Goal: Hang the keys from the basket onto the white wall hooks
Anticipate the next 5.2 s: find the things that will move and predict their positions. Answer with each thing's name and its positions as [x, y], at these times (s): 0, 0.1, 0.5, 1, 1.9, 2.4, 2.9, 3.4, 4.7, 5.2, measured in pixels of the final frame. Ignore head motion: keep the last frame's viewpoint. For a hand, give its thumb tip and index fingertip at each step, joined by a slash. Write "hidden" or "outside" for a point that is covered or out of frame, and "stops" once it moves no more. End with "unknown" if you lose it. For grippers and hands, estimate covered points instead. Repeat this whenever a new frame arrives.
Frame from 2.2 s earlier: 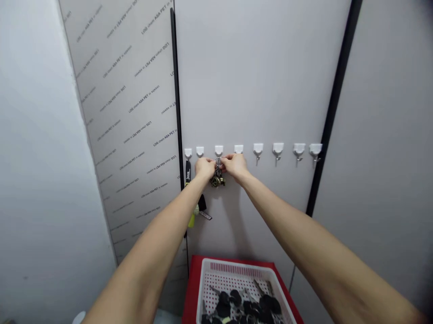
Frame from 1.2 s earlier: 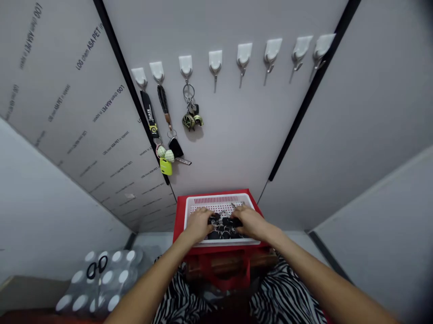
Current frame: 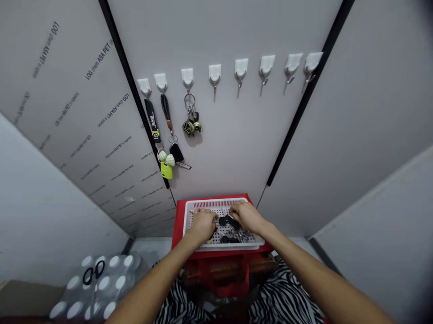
black keys on silver clip: hidden hidden hidden hidden [234, 210] [225, 160] [218, 118] [214, 120] stops
bunch of black-headed keys: hidden hidden hidden hidden hidden hidden hidden hidden [224, 216] [226, 200]
left hand: [214, 222]/[218, 220] [216, 222]/[220, 220] [226, 223]/[228, 221] [222, 222]/[223, 223] [234, 218]/[234, 211] [225, 161]/[227, 163] [216, 115]/[220, 118] [211, 192]/[213, 188] [217, 218]/[220, 217] [223, 198]/[225, 193]
right hand: [233, 213]/[231, 216] [235, 208]/[233, 210] [244, 217]/[238, 215] [246, 234]/[242, 233] [236, 208]/[234, 205] [221, 143]/[223, 142] [214, 92]/[217, 93] [224, 182]/[221, 179] [224, 218]/[219, 216] [229, 191]/[227, 197]

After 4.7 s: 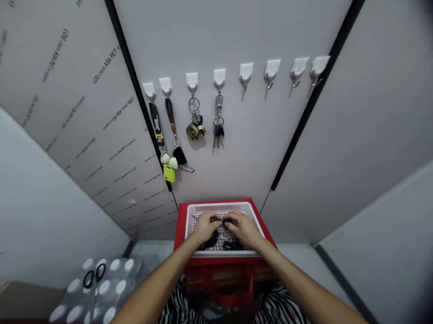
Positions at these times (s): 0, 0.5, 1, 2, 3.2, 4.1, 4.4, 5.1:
bunch of black-headed keys: [227, 221] [229, 204] [244, 113] [242, 105] stops
bunch of black-headed keys: hidden hidden hidden hidden [209, 225] [224, 198] [267, 124] [266, 105]
left hand: [220, 223]/[222, 222] [226, 202]/[229, 198] [241, 116]/[243, 105] [241, 108]/[243, 94] [203, 225]/[205, 223] [223, 190]/[226, 187] [269, 131]/[277, 115] [254, 142]/[260, 125]
right hand: [227, 223]/[222, 221] [232, 195]/[231, 202] [249, 94]/[246, 102] [250, 86]/[245, 95] [217, 231]/[212, 229] [230, 189]/[227, 195] [276, 107]/[272, 115] [284, 96]/[278, 97]

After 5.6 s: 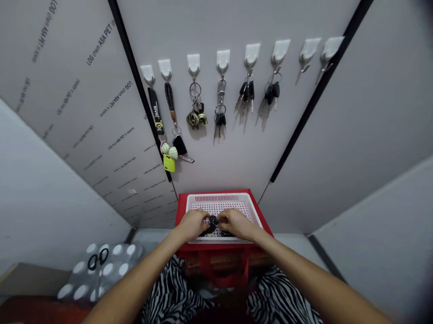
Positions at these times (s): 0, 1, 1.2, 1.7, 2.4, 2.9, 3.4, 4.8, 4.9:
bunch of black-headed keys: [212, 222] [229, 193] [244, 173] [295, 90] stops
bunch of black-headed keys: [232, 234] [232, 234] [232, 234] [232, 234] [232, 234] [232, 234] [230, 232] [328, 86] [324, 88]
left hand: [208, 227]/[210, 221] [231, 203]/[231, 192] [247, 182]/[247, 173] [299, 103]/[294, 78] [259, 154]/[260, 139] [221, 226]/[225, 222] [223, 232]/[227, 231] [320, 100]/[322, 90] [317, 103]/[319, 93]
right hand: [220, 227]/[216, 225] [233, 188]/[231, 192] [253, 165]/[250, 170] [317, 66]/[313, 75] [313, 93]/[309, 91] [235, 229]/[233, 229] [237, 227]/[233, 228] [341, 57]/[346, 61] [338, 59]/[343, 64]

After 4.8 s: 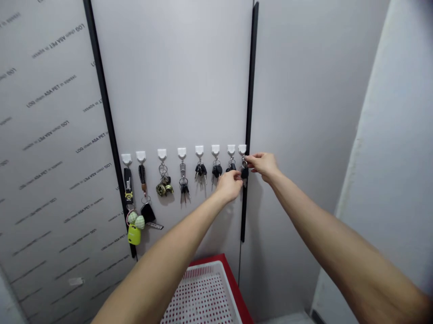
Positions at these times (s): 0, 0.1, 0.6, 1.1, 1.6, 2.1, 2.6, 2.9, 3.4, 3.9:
black strap keychain with shuttlecocks and neon tag: [131, 212] [131, 212] [131, 212] [131, 212] [131, 212] [135, 209] [126, 205] [114, 190] [89, 184] [166, 288]
car key with leather strap: [146, 201] [146, 201] [146, 201] [146, 201] [146, 201] [144, 201] [135, 199] [124, 181] [93, 179] [178, 278]
keychain with black and yellow helmet charm: [164, 184] [164, 184] [164, 184] [164, 184] [164, 184] [162, 185] [163, 185] [165, 174] [174, 270] hidden
left hand: [240, 181]/[241, 174] [239, 183]/[240, 175] [231, 191]/[233, 185] [178, 239]/[181, 225] [150, 188]/[136, 161] [141, 194]/[135, 189] [139, 175]/[137, 181] [128, 158]/[125, 164] [105, 151]/[103, 157] [175, 256]/[172, 266]
right hand: [245, 158]/[248, 160] [244, 158]/[248, 160] [245, 161]/[247, 162] [189, 254]/[180, 243] [155, 193]/[170, 160] [160, 175]/[164, 172] [161, 165]/[161, 168] [161, 155]/[159, 158] [175, 250]/[170, 258] [200, 184]/[201, 177]

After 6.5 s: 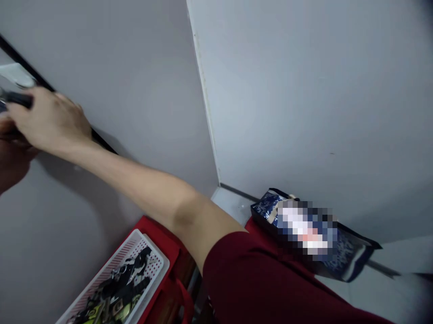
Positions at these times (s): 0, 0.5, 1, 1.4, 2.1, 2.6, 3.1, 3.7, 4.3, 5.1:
bunch of black-headed keys: hidden hidden [38, 225] [81, 300] hidden hidden hidden hidden hidden hidden
bunch of black-headed keys: hidden hidden [67, 207] [111, 275] hidden hidden hidden hidden hidden hidden

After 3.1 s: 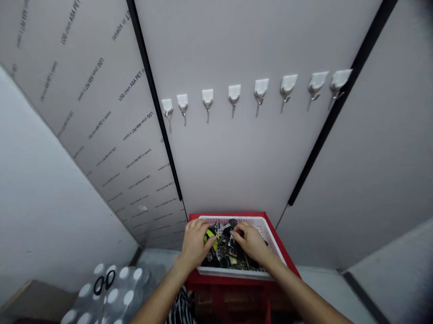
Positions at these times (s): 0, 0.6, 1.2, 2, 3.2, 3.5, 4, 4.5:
black strap keychain with shuttlecocks and neon tag: [210, 238] [205, 236] [206, 236] [217, 236] [220, 241] [216, 237] [214, 231] [212, 224]
left hand: [214, 238]/[213, 228] [199, 237]/[199, 221] [200, 235]/[202, 226] [214, 244]/[217, 236] [216, 225]/[213, 217] [213, 218]/[210, 210] [210, 205]/[208, 199] [204, 204]/[202, 196]
right hand: [233, 231]/[235, 237] [229, 235]/[228, 235] [214, 234]/[210, 229] [221, 228]/[220, 232] [227, 239]/[219, 242] [226, 236]/[219, 237] [223, 235]/[212, 222] [232, 219]/[227, 216]

